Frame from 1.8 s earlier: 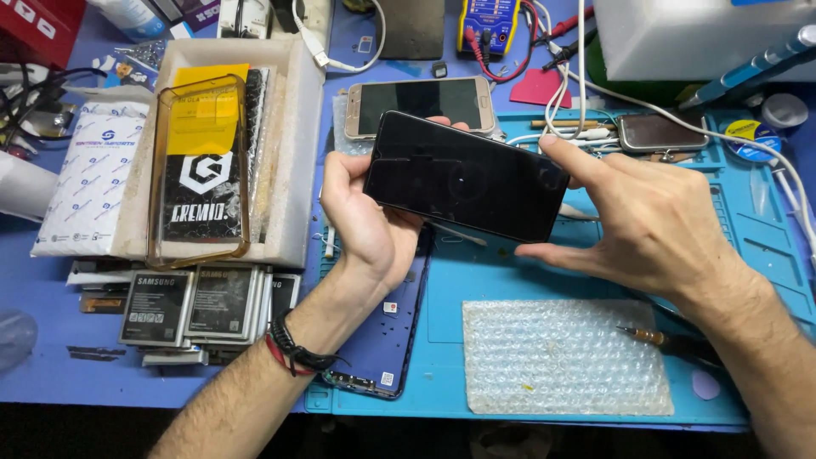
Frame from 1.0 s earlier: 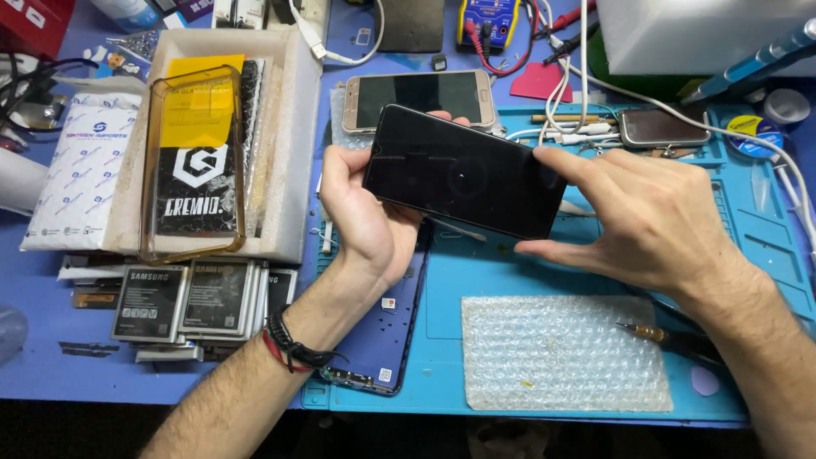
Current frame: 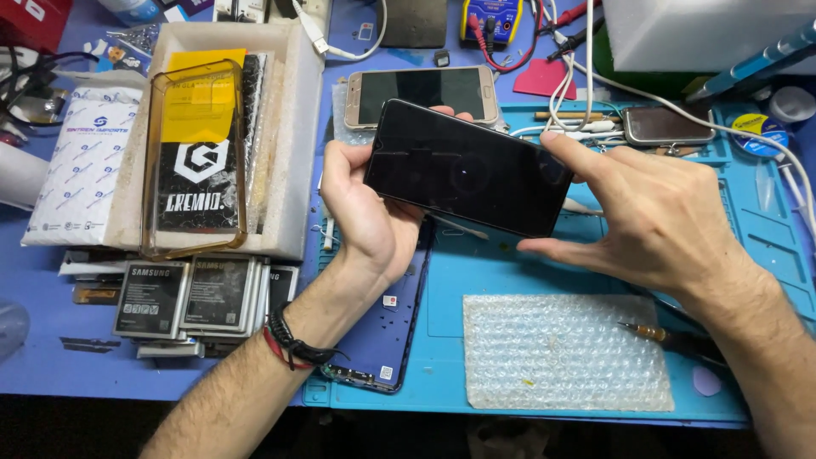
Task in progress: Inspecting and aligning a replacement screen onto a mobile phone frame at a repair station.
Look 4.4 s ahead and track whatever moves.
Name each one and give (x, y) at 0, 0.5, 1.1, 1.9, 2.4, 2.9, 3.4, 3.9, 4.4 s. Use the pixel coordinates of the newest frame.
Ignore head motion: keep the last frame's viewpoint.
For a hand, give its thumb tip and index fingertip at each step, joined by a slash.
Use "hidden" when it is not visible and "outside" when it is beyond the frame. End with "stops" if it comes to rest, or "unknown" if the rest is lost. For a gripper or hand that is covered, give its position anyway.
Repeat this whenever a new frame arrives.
black smartphone: (468, 170) (466, 170) (466, 170) (466, 169) (475, 160) (488, 152) (490, 147) (468, 165) (463, 169)
left hand: (369, 145)/(444, 111) (367, 147)/(445, 113) (367, 146)/(445, 115) (365, 145)/(441, 113) (368, 128)/(409, 127) (373, 121)/(420, 120) (423, 124)/(380, 115) (377, 125)/(453, 95) (377, 129)/(439, 103)
right hand: (521, 244)/(552, 140) (520, 246)/(548, 142) (520, 243)/(550, 141) (519, 242)/(548, 136) (521, 224)/(566, 124) (534, 199)/(592, 119) (537, 191)/(597, 115) (512, 235)/(561, 132) (516, 257)/(560, 131)

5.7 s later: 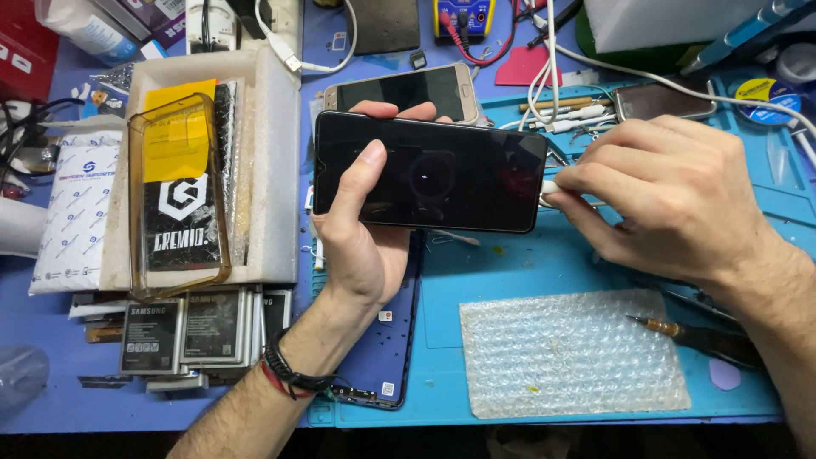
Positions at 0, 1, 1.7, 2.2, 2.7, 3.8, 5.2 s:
black smartphone: (430, 172) (424, 171) (425, 173) (421, 167) (416, 170) (422, 169) (452, 167)
left hand: (378, 150)/(389, 116) (352, 146)/(384, 112) (355, 151)/(386, 112) (339, 146)/(379, 108) (341, 146)/(376, 110) (300, 150)/(381, 109) (329, 139)/(410, 102)
right hand: (545, 183)/(571, 186) (544, 185)/(555, 179) (544, 181)/(552, 179) (549, 180)/(556, 174) (554, 175)/(571, 185) (536, 220)/(549, 126) (518, 218)/(556, 119)

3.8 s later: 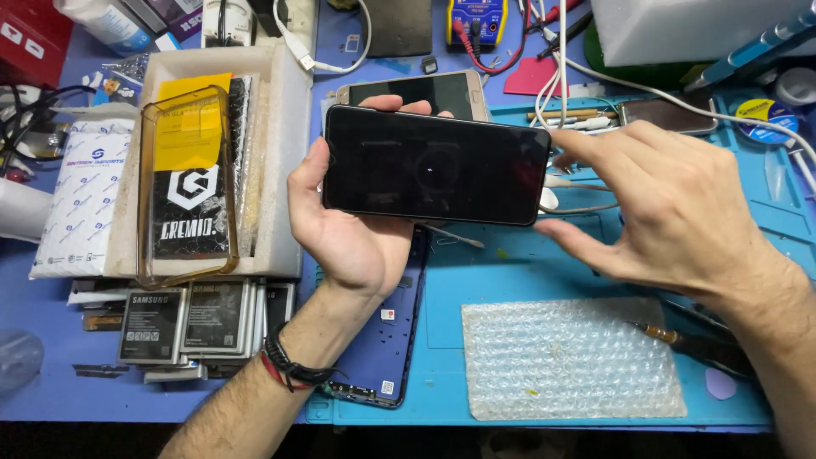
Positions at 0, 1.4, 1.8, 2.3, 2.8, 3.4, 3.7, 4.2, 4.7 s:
black smartphone: (436, 166) (462, 167) stops
left hand: (319, 141)/(399, 105) (344, 134)/(424, 103) (341, 136)/(411, 127) (343, 135)/(413, 129) (344, 138)/(410, 133) stops
right hand: (541, 223)/(558, 132) (524, 221)/(565, 125) (520, 220)/(562, 122) (521, 221)/(559, 121) (521, 221)/(559, 125) (521, 227)/(558, 124) (522, 222)/(563, 131) (521, 231)/(562, 127) (518, 227)/(560, 130)

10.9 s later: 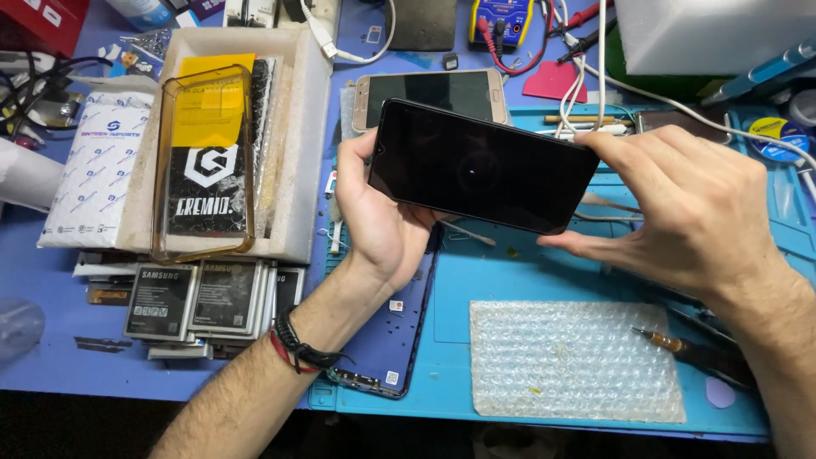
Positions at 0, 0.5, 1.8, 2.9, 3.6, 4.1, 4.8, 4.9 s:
black smartphone: (482, 167) (482, 166) (483, 166) (481, 165) (475, 169) (463, 161) (472, 171) (472, 172)
white charging cable: (604, 201) (604, 201) (604, 201) (604, 201) (604, 201) (591, 192) (607, 211) (607, 212)
left hand: (371, 136)/(427, 138) (371, 136)/(428, 137) (371, 135)/(424, 139) (359, 123)/(458, 105) (358, 113)/(454, 101) (350, 121)/(428, 97) (361, 120)/(442, 100) (360, 120)/(441, 102)
right hand: (537, 236)/(588, 142) (537, 238)/(587, 141) (538, 238)/(588, 140) (540, 242)/(585, 137) (537, 253)/(576, 137) (568, 200)/(582, 179) (591, 198)/(595, 195) (589, 202)/(595, 201)

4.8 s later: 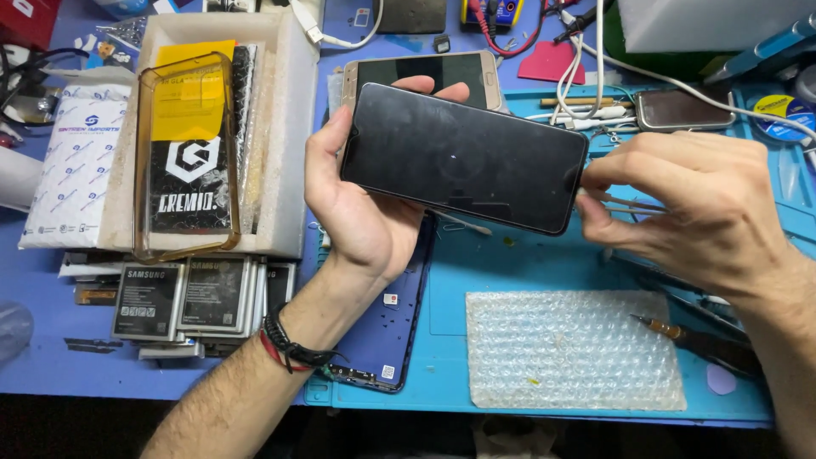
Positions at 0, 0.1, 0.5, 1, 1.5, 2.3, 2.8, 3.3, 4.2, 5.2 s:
black smartphone: (463, 159) (462, 160) (462, 159) (447, 153) (453, 155) (454, 154) (456, 154) (449, 149) (450, 153) (451, 158)
white charging cable: (604, 198) (604, 198) (606, 200) (607, 184) (591, 172) (597, 161) (593, 194) stops
left hand: (343, 108)/(429, 84) (342, 108)/(428, 86) (341, 112)/(427, 90) (308, 102)/(401, 79) (324, 109)/(420, 76) (328, 110)/(426, 76) (332, 109)/(428, 75) (325, 106)/(420, 69) (326, 107)/(423, 72) (329, 110)/(426, 78)
right hand: (588, 184)/(592, 182) (586, 188)/(592, 188) (589, 184)/(596, 188) (601, 171)/(595, 177) (594, 160)/(590, 157) (594, 155)/(600, 145) (652, 179)/(651, 203) (656, 157)/(660, 192) (659, 179)/(660, 194) (663, 171)/(661, 191)

